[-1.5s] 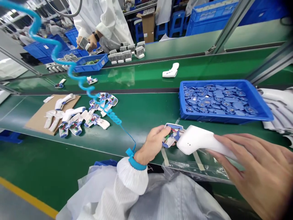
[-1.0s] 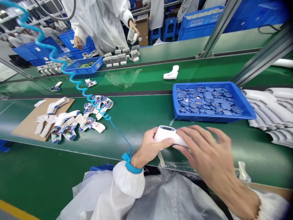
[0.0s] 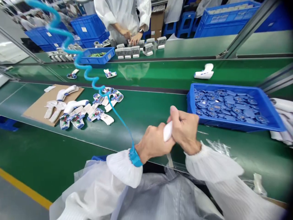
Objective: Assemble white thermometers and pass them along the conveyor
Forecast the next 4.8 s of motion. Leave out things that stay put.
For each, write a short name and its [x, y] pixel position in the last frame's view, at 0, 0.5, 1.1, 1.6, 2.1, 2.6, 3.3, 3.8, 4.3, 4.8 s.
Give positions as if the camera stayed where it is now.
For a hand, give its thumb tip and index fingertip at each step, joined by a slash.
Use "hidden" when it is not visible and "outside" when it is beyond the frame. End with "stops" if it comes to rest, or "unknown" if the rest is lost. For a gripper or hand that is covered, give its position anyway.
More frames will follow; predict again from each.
white thermometer body with electronics: [168, 131] [161, 123] [181, 121] [179, 123] [182, 124] [185, 125] [169, 131] [156, 127] [132, 68] [181, 67]
white thermometer cover shell: [168, 131] [162, 126] [181, 119] [179, 121] [182, 123] [185, 124] [169, 131] [156, 127] [132, 68] [181, 67]
blue battery cap: hidden hidden [197, 112] [188, 114] [190, 115] hidden hidden hidden hidden hidden
white thermometer body with electronics: [110, 74] [110, 74] [110, 74] [110, 74] [110, 74] [110, 74] [110, 74] [110, 74] [110, 74] [180, 60]
left hand: [175, 139]/[168, 135] [158, 130]/[155, 124] [187, 123]/[183, 117] [186, 125]/[181, 120] [187, 127]/[184, 121] [187, 128]/[186, 123] [165, 118]/[160, 125] [154, 108]/[149, 119] [151, 64]/[146, 66] [172, 75]/[173, 75]
right hand: [170, 110]/[170, 127] [194, 104]/[197, 103] [202, 109]/[193, 107] [192, 117]/[186, 113] [193, 118]/[187, 114] [191, 124]/[183, 117] [171, 129]/[168, 139] [155, 128]/[157, 133] unknown

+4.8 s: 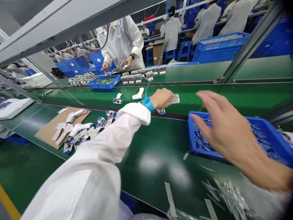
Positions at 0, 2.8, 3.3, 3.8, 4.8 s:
white thermometer body with electronics: [168, 102] [181, 187] [186, 180] [190, 173] [183, 211]
white thermometer cover shell: hidden [181, 189] [185, 181] [189, 173] [180, 205]
white thermometer body with electronics: [118, 99] [118, 99] [132, 113] [145, 128] [139, 130]
left hand: [169, 103]/[170, 102] [181, 189]/[178, 178] unknown
right hand: [191, 116]/[192, 100] [181, 197]/[184, 189] unknown

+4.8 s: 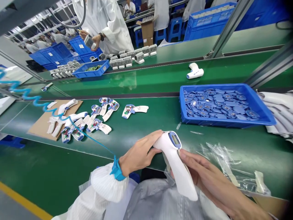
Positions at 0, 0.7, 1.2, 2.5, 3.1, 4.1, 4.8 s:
white thermometer body with electronics: [175, 156] [171, 159] [162, 143] [163, 124] [167, 126] [168, 142] [160, 137]
white thermometer cover shell: [174, 159] [169, 161] [162, 144] [163, 124] [167, 126] [168, 142] [160, 139]
blue battery cap: hidden hidden hidden [195, 104] [180, 118] hidden hidden
left hand: [160, 150]/[165, 134] [158, 148]/[162, 136] [170, 148]/[167, 144] [169, 120]/[167, 124] [174, 127]/[173, 123] [161, 122]/[155, 135] [166, 134]/[160, 129]
right hand: [179, 152]/[169, 158] [176, 160]/[166, 157] [156, 119]/[164, 136] [194, 102]/[193, 101] [182, 121]/[179, 116] [164, 142]/[164, 141] [161, 144]/[160, 146]

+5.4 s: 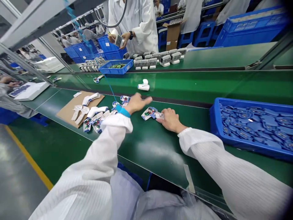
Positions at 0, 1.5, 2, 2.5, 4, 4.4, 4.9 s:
white thermometer body with electronics: [152, 114] [232, 172] [236, 171] [222, 166] [203, 158] [206, 159] [180, 139]
white thermometer cover shell: hidden outside outside [265, 183] [202, 159] [205, 159] [182, 143]
left hand: [152, 99]/[144, 98] [232, 169]/[214, 162] [231, 164]/[218, 160] [230, 160]/[221, 164] [206, 166]/[196, 155] [210, 166]/[199, 155] [173, 144]/[172, 137]
right hand: [158, 117]/[160, 113] [286, 189]/[279, 190] unknown

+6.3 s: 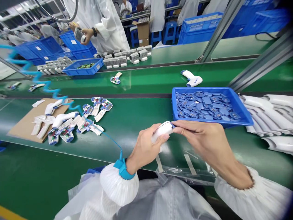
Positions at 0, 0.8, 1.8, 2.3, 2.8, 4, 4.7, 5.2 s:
white thermometer body with electronics: [162, 131] [158, 142] [136, 95] [170, 70] stops
white thermometer cover shell: [162, 131] [158, 142] [136, 95] [170, 70] stops
white thermometer body with electronics: [116, 78] [116, 78] [116, 78] hidden hidden [125, 125] stops
bunch of clear plastic strips: [212, 153] [212, 153] [212, 153] [212, 153] [212, 153] [191, 141] [248, 209] hidden
left hand: [168, 134]/[167, 128] [152, 123]/[147, 137] [130, 92]/[127, 101] unknown
right hand: [176, 128]/[171, 126] [157, 144]/[155, 141] unknown

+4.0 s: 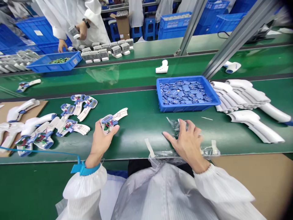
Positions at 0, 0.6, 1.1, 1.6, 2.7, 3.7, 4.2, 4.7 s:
white thermometer body with electronics: [113, 120] [113, 121] [113, 121] [113, 121] [160, 128] [169, 129] [165, 128] [183, 141]
bunch of clear plastic strips: [176, 126] [218, 166] hidden hidden hidden hidden hidden hidden
thin clear plastic strip: [207, 119] [207, 119] [207, 119] [207, 119] [207, 119] [207, 119] [208, 118] [240, 110]
left hand: [117, 125]/[108, 120] [172, 172]/[170, 166] [138, 174]/[140, 169] [107, 126]/[94, 124] [160, 133]/[157, 131] [167, 126]/[162, 127] [163, 123]/[160, 126] [177, 123]/[171, 134]
right hand: [166, 127]/[177, 119] [224, 166]/[221, 173] unknown

